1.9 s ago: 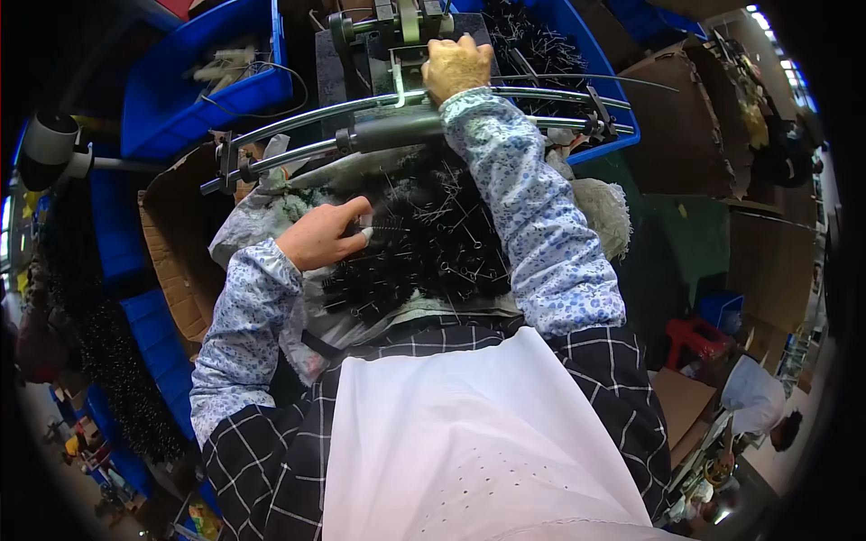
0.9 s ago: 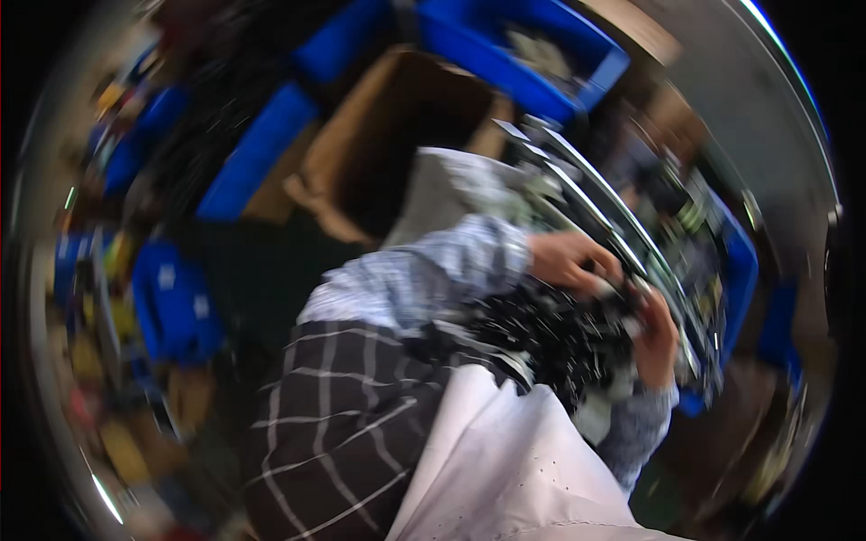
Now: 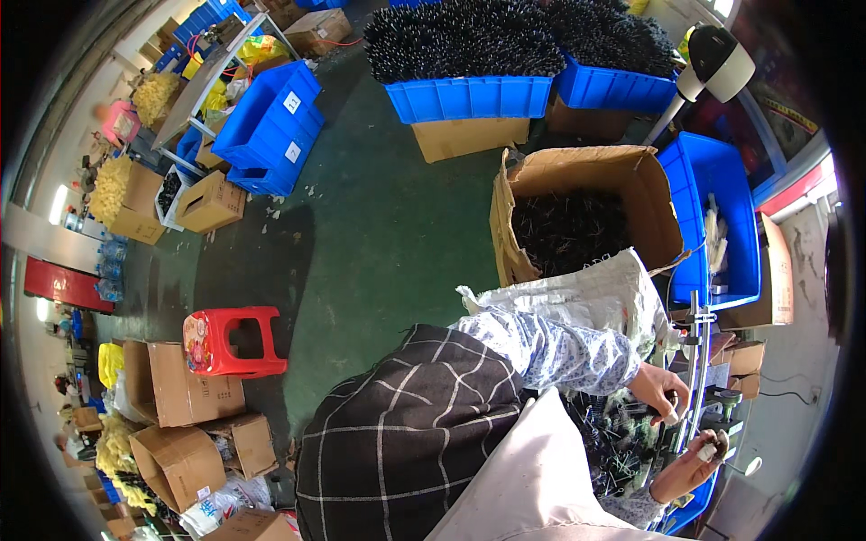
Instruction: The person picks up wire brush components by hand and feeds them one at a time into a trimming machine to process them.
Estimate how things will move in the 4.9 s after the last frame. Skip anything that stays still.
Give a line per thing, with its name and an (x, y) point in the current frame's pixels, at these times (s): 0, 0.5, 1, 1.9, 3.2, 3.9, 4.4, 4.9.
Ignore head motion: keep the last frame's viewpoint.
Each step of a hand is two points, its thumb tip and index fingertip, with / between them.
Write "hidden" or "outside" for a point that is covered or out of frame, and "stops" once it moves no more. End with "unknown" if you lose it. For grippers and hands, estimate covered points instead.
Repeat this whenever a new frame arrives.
sliding carriage with dark sleeve: hidden hidden hidden (650, 459) (683, 450) (692, 494) stops
black wire brush: (717, 441) (691, 464) (639, 524) (696, 460) (699, 438) hidden hidden hidden
black wire brush: hidden hidden hidden (629, 375) (659, 423) (672, 432) (675, 449) (698, 458)
left hand: (668, 421)/(677, 418) (620, 394)/(629, 390) (622, 377)/(632, 365) (626, 386)/(635, 377) (659, 424)/(666, 413) (666, 427)/(680, 420) (657, 435)/(682, 429) (661, 379)/(659, 386)
right hand: (712, 449)/(718, 437) (686, 473)/(690, 460) (627, 530)/(645, 520) (689, 470)/(695, 466) (691, 447)/(694, 451) (695, 519)/(701, 518) (668, 456)/(683, 446) (692, 474)/(698, 465)

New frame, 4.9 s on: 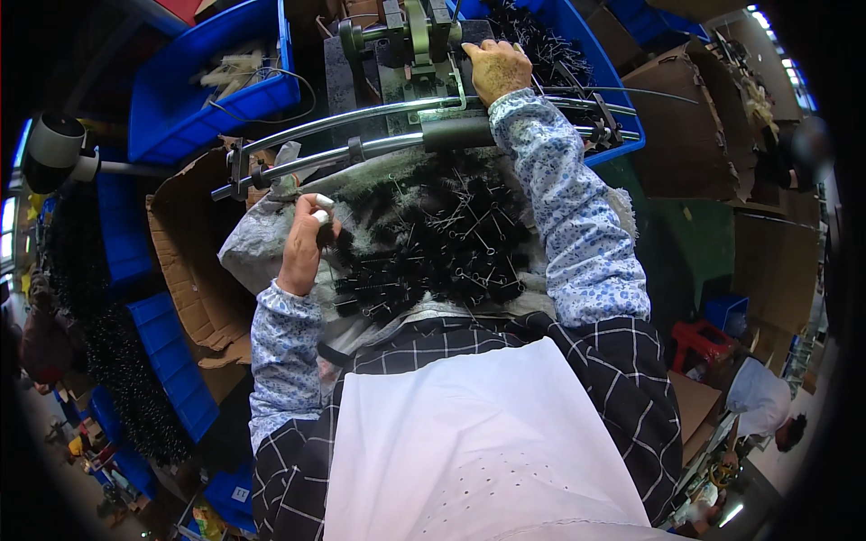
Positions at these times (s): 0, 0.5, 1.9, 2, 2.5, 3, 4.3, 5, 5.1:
black wire brush: (334, 241) (338, 231) (365, 179) (382, 171) (465, 56) (451, 52) (474, 50) hidden hidden
black wire brush: hidden hidden hidden hidden hidden hidden (338, 181) (471, 55) (470, 53)
left hand: (317, 215)/(330, 205) (332, 207)/(342, 192) (343, 167)/(339, 148) (370, 159)/(363, 142) (343, 249)/(345, 220) (339, 245)/(336, 216) (328, 198)/(321, 172) (368, 207)/(358, 182) (369, 208)/(359, 183)
right hand: (480, 56)/(468, 47) (468, 59)/(463, 45) (567, 30)/(572, 14) (494, 76)/(491, 58) (482, 60)/(476, 48) (470, 54)/(464, 42) (498, 43)/(497, 37) (480, 67)/(477, 52) (480, 63)/(476, 49)

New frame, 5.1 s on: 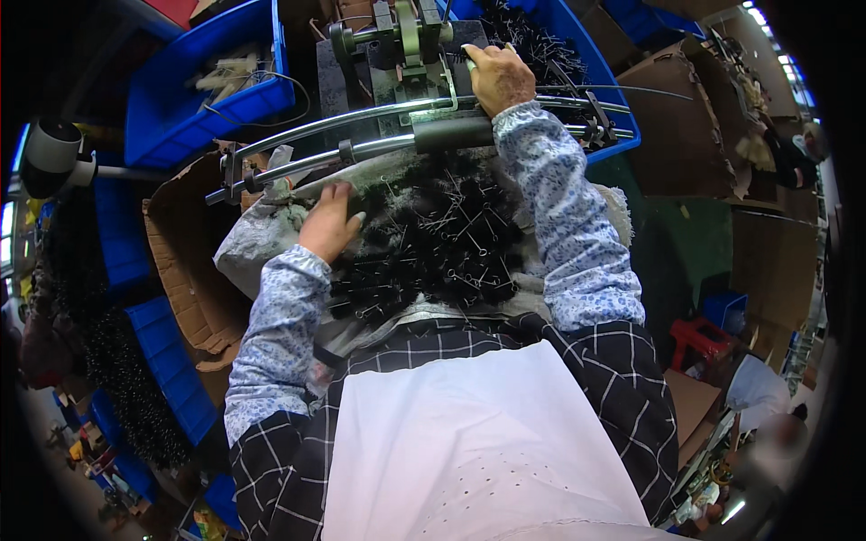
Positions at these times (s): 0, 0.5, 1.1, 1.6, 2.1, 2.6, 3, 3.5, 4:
sliding carriage with dark sleeve: (456, 133) (456, 133) (446, 135) (410, 142) (449, 137) (449, 137) (449, 137) (449, 137) (387, 145)
black wire brush: (457, 54) (444, 56) (446, 56) (421, 66) hidden hidden hidden hidden hidden
black wire brush: hidden hidden (315, 195) (322, 190) (352, 177) (428, 134) (443, 56) (440, 51) (409, 66)
black wire brush: hidden hidden hidden hidden hidden hidden hidden (362, 236) (331, 206)
left hand: (359, 212)/(349, 186) (341, 218)/(334, 199) (320, 208)/(311, 185) (323, 207)/(315, 182) (333, 191)/(328, 172) (376, 198)/(363, 164) (372, 255)/(381, 229) (350, 247)/(353, 232) (320, 227)/(322, 208)
right hand: (468, 64)/(464, 49) (460, 60)/(455, 50) (465, 70)/(472, 53) (441, 70)/(447, 63) (516, 36)/(514, 22) (433, 110)/(426, 101) (465, 59)/(458, 50) (460, 63)/(466, 40) (425, 72)/(433, 63)

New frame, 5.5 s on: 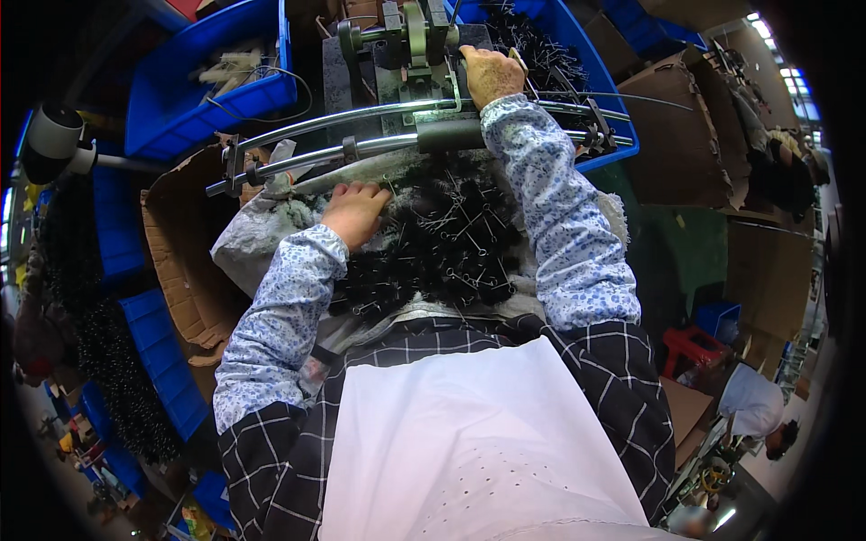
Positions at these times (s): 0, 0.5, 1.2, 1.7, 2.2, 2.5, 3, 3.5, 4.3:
sliding carriage with dark sleeve: (455, 135) (455, 135) (403, 142) (464, 134) (458, 136) (458, 136) (458, 136) (451, 135) (462, 132)
black wire brush: (453, 57) (445, 54) (417, 70) (474, 56) hidden hidden hidden hidden hidden
black wire brush: hidden hidden (338, 194) (373, 178) (413, 139) (462, 57) (449, 59) (453, 58) (466, 56)
black wire brush: hidden hidden hidden hidden hidden hidden hidden (369, 184) (343, 174)
left hand: (376, 222)/(387, 197) (350, 223)/(356, 198) (332, 204)/(344, 175) (348, 190)/(361, 167) (397, 173)/(395, 143) (390, 219)/(417, 198) (378, 223)/(391, 194) (366, 197)/(380, 167) (346, 189)/(355, 160)
right hand: (472, 61)/(468, 52) (459, 64)/(459, 46) (438, 71)/(444, 65) (502, 50)/(494, 43) (435, 129)/(424, 113) (483, 59)/(477, 55) (459, 62)/(457, 52) (472, 71)/(480, 53) (485, 51)/(487, 47)

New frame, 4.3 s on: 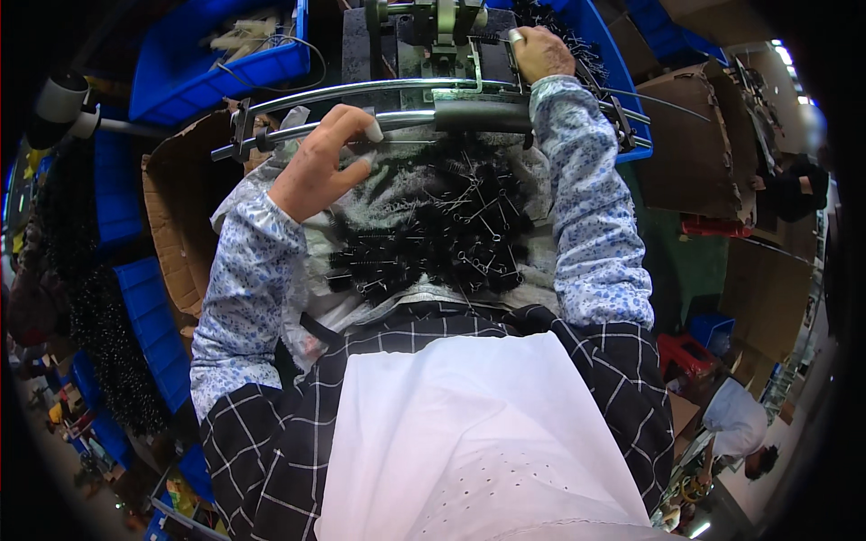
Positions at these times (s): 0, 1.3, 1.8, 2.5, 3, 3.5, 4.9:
sliding carriage with dark sleeve: (483, 116) (473, 119) (473, 119) (464, 118) (490, 119) (490, 119) (425, 117)
black wire brush: (361, 145) (478, 42) (481, 38) (475, 44) hidden hidden hidden
black wire brush: hidden hidden (346, 176) (346, 159) (405, 138) (499, 48) (446, 47)
left hand: (363, 161)/(376, 132) (328, 237)/(335, 209) (342, 192)/(346, 163) (346, 173)/(355, 144) (400, 151)/(405, 121) (371, 243)/(357, 216) (364, 236)/(371, 204)
right hand: (514, 38)/(516, 34) (493, 47)/(490, 38) (497, 56)/(509, 37) (491, 55)/(499, 48) (584, 34)/(588, 22) (507, 54)/(504, 47) (462, 53)/(471, 47)

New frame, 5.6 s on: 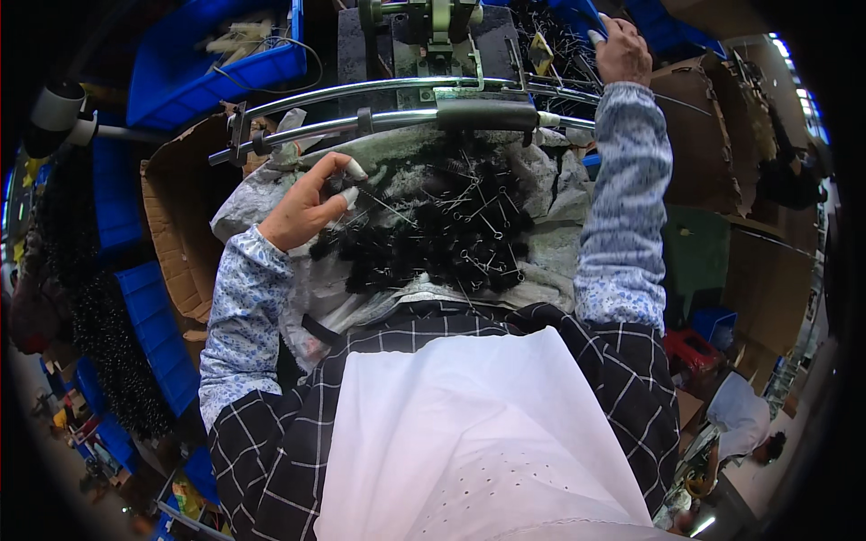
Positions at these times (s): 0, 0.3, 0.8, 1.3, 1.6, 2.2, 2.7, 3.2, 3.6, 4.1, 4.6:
sliding carriage with dark sleeve: (487, 115) (487, 115) (487, 115) (487, 115) (487, 115) (487, 115) (410, 116) (480, 113) (473, 114) stops
black wire brush: (344, 185) (384, 164) (482, 40) (481, 40) (479, 43) (481, 37) (436, 42) (491, 36) hidden hidden hidden
black wire brush: hidden (361, 165) (351, 179) (348, 181) (349, 182) (346, 171) (341, 149) (337, 150) (402, 134) (474, 39) (468, 36)
left hand: (351, 198)/(364, 173) (371, 170)/(377, 144) (365, 189)/(367, 167) (365, 191)/(367, 166) (366, 191)/(368, 167) (362, 183)/(357, 162) (355, 164)/(353, 134) (342, 165)/(347, 134) (394, 153)/(398, 126) (376, 212)/(364, 172) (375, 230)/(379, 195)
right hand: (590, 29)/(590, 18) (392, 160)/(382, 151) (504, 46)/(492, 33) (503, 47)/(491, 33) (499, 52)/(488, 37) (499, 50)/(509, 30) (450, 51)/(459, 42) (513, 37)/(513, 33) (486, 63)/(486, 45) (493, 44)/(486, 33) (485, 41)/(481, 31)

